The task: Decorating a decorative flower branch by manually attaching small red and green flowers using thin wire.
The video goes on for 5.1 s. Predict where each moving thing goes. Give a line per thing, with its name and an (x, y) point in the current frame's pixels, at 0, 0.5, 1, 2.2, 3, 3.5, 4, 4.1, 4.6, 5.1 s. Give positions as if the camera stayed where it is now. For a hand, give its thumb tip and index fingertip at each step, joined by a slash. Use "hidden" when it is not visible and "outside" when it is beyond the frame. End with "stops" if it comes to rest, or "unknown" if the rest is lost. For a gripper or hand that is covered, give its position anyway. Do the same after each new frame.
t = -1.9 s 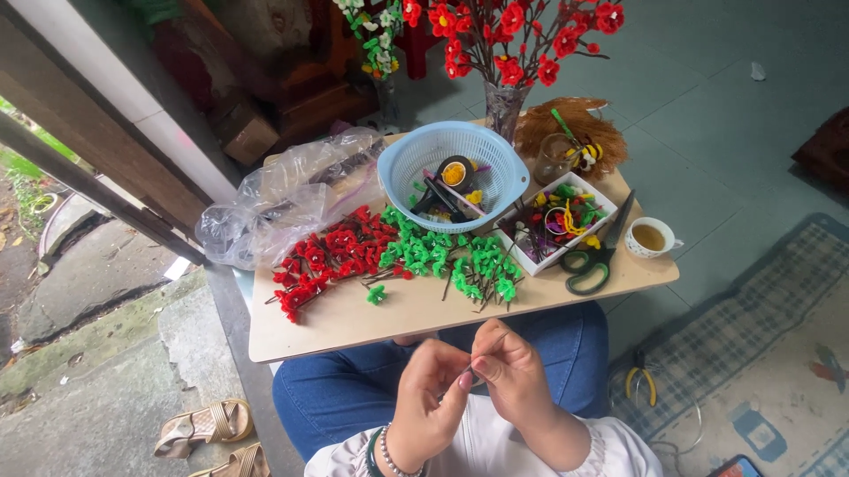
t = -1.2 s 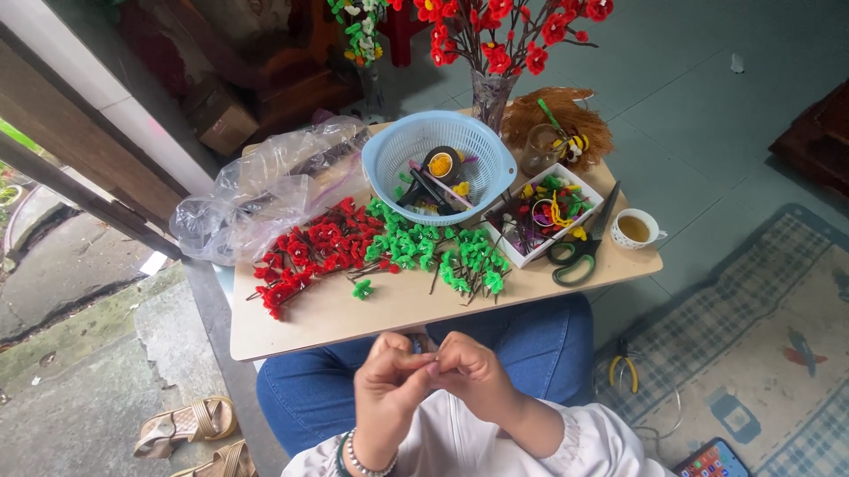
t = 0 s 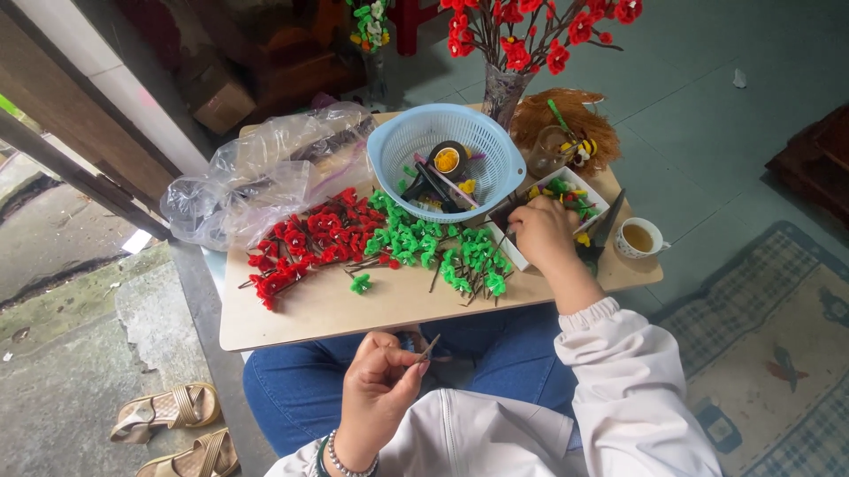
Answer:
long wire stem with brown tape: (426, 352) (436, 352) (461, 344) (443, 341) (443, 350) (445, 329) (476, 365) (482, 370) (461, 313) (484, 357)
short brown twig: hidden (517, 200) (508, 237) (459, 305) (452, 322) (462, 311) hidden hidden hidden hidden
left hand: (423, 364)/(421, 362) (435, 369)/(434, 366) (450, 354)/(457, 357) (440, 349)/(440, 353) (442, 356)/(430, 367) (441, 347)/(440, 333) (468, 375)/(469, 379) (474, 378)/(478, 383) (448, 329)/(453, 318) (472, 371)/(476, 379)
right hand: (516, 222)/(509, 223) (520, 205)/(523, 200) (528, 222)/(535, 220) (491, 308)/(454, 310) (440, 354)/(428, 344) (443, 333)/(442, 336) (480, 371)/(465, 365) (478, 373)/(469, 374) (460, 310)/(463, 321) (486, 371)/(473, 366)

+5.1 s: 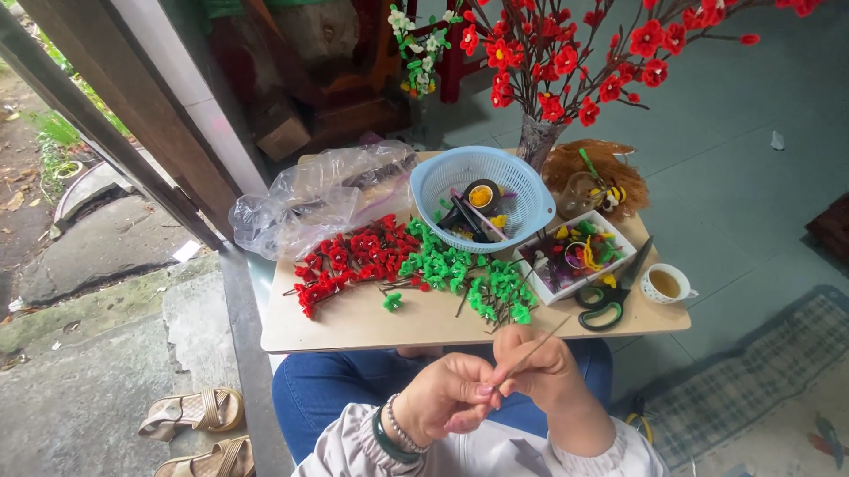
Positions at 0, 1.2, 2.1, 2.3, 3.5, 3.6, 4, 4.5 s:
long wire stem with brown tape: (504, 376) (483, 339) (479, 362) (468, 350) (447, 353) (454, 357) (458, 339) (443, 346)
left hand: (491, 391)/(495, 400) (474, 361)/(477, 343) (473, 380)/(473, 384) (451, 365)/(460, 355) (439, 358)/(437, 368) (446, 363)/(445, 369) (454, 359)/(453, 344) (434, 355)/(438, 359)
right hand: (506, 386)/(494, 380) (480, 337)/(488, 345) (476, 371)/(484, 372) (465, 350)/(467, 361) (450, 359)/(455, 350) (457, 362)/(456, 352) (454, 340)/(461, 343) (452, 354)/(448, 334)

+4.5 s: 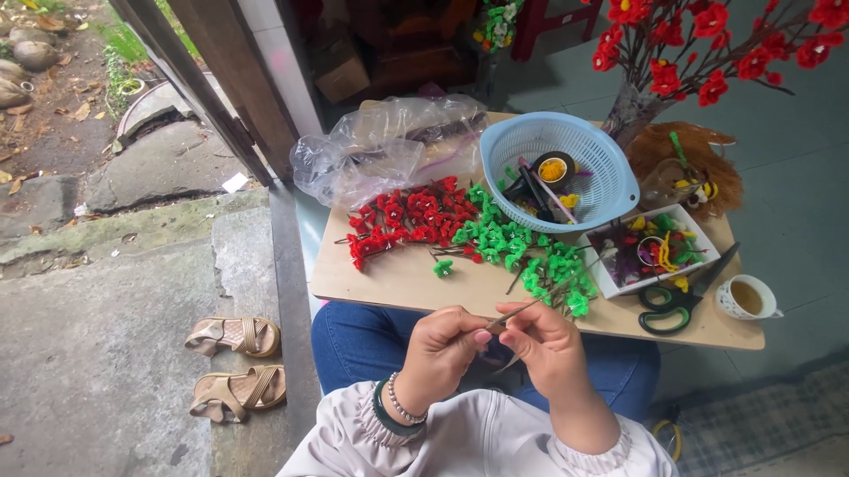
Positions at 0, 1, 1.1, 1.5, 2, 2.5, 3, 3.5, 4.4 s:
long wire stem with brown tape: (496, 323) (355, 309) (359, 308) (378, 317) (452, 351) (417, 351) (405, 356) (418, 357) (408, 349)
left hand: (488, 331)/(491, 336) (339, 331)/(339, 319) (342, 329)/(340, 316) (368, 329)/(356, 331) (439, 354)/(431, 352) (404, 355)/(389, 356) (395, 359)/(381, 361) (407, 361)/(394, 362) (402, 350)/(389, 353)
right hand: (503, 333)/(500, 311) (414, 231)/(421, 228) (414, 231)/(419, 227) (459, 196)/(459, 191) (475, 321)/(467, 327) (440, 240)/(445, 217) (372, 268)/(359, 244) (419, 252)/(415, 251) (378, 207)/(377, 207)

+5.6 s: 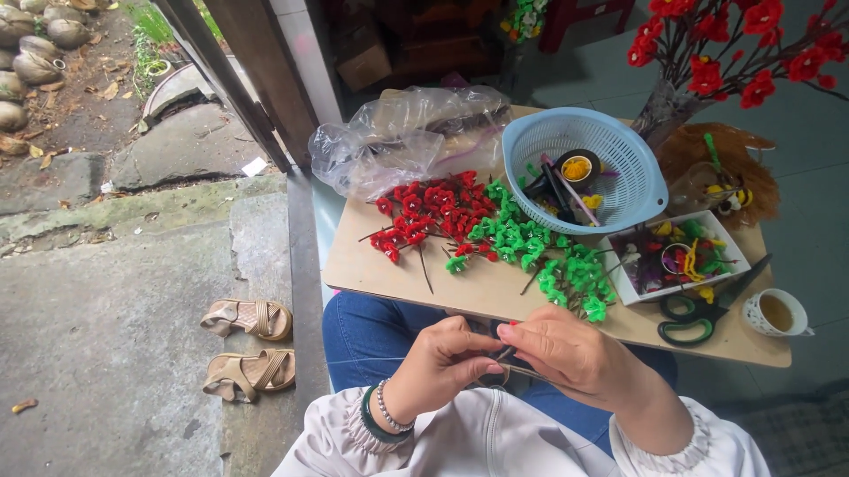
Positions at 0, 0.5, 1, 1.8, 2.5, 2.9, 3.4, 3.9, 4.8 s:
long wire stem with brown tape: (501, 358) (500, 344) (495, 328) (485, 316) (489, 327) (550, 354) (558, 353) (535, 344) (521, 301)
red flower on a short stem: (512, 325) (506, 329) (498, 303) (489, 297) (474, 287) (488, 273) (485, 279) (481, 285) (481, 285)
small red bud on a stem: hidden hidden hidden hidden hidden hidden hidden (492, 243) (515, 277)
left hand: (497, 369)/(501, 343) (494, 349)/(497, 341) (491, 328)/(495, 322) (478, 315)/(479, 313) (469, 311)/(471, 320) (468, 279)/(465, 283) (486, 252)/(485, 258) (492, 250)/(497, 249) (503, 290)/(509, 275)
right hand: (519, 355)/(504, 329) (538, 342)/(554, 285) (495, 309)/(491, 302) (482, 316)/(497, 311) (493, 330)/(486, 319) (558, 358)/(553, 348) (558, 358)/(552, 351) (538, 344)/(532, 329) (522, 297)/(527, 294)

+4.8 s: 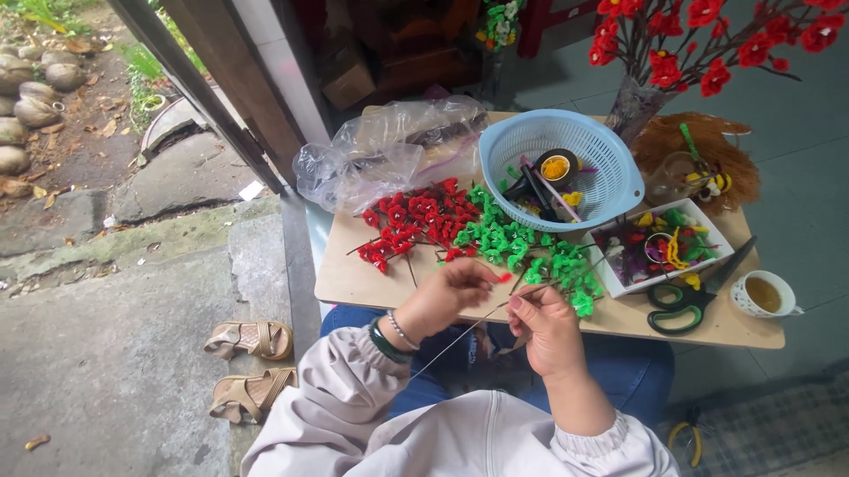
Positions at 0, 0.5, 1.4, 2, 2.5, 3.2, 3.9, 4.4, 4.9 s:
long wire stem with brown tape: (511, 302) (501, 307) (497, 315) (490, 327) (494, 333) (511, 345) (518, 328) (546, 280) (541, 283)
small red bud on a stem: (503, 278) (529, 289) (524, 295) (515, 299) (517, 304) (533, 315) (520, 314) hidden hidden
left hand: (492, 292)/(497, 277) (505, 300)/(501, 283) (488, 324)/(491, 320) (484, 335)/(485, 340) (489, 341)/(492, 345) (507, 357)/(511, 352) (471, 317)/(479, 321) (505, 271)/(493, 245) (523, 312)/(517, 286)
right hand: (511, 297)/(516, 295) (498, 308)/(502, 298) (500, 323)/(506, 313) (498, 335)/(503, 327) (501, 336)/(495, 328) (519, 345)/(506, 332) (523, 326)/(506, 309) (557, 276)/(544, 269) (546, 274)/(533, 270)

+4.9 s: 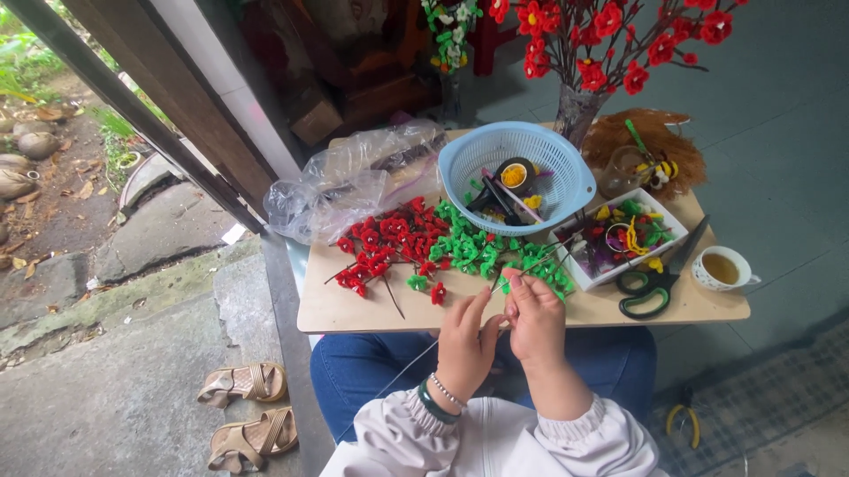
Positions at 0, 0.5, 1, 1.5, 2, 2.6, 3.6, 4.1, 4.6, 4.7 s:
long wire stem with brown tape: (511, 285) (493, 340) (486, 328) (505, 354) (501, 334) (502, 336) (501, 336) (502, 327) (493, 331) (489, 337)
left hand: (497, 315)/(488, 290) (465, 343)/(469, 345) (466, 336)/(476, 324) (496, 363)/(494, 372) (483, 343)/(491, 334) (485, 343)/(495, 339) (475, 344)/(491, 350) (490, 339)/(498, 332) (481, 342)/(483, 352) (475, 347)/(477, 355)
right hand: (515, 276)/(503, 274) (501, 343)/(491, 329) (489, 335)/(490, 342) (504, 359)/(494, 354) (502, 335)/(498, 303) (497, 338)/(503, 347) (503, 341)/(495, 314) (496, 325)/(510, 334) (496, 337)/(486, 318) (488, 340)/(481, 333)

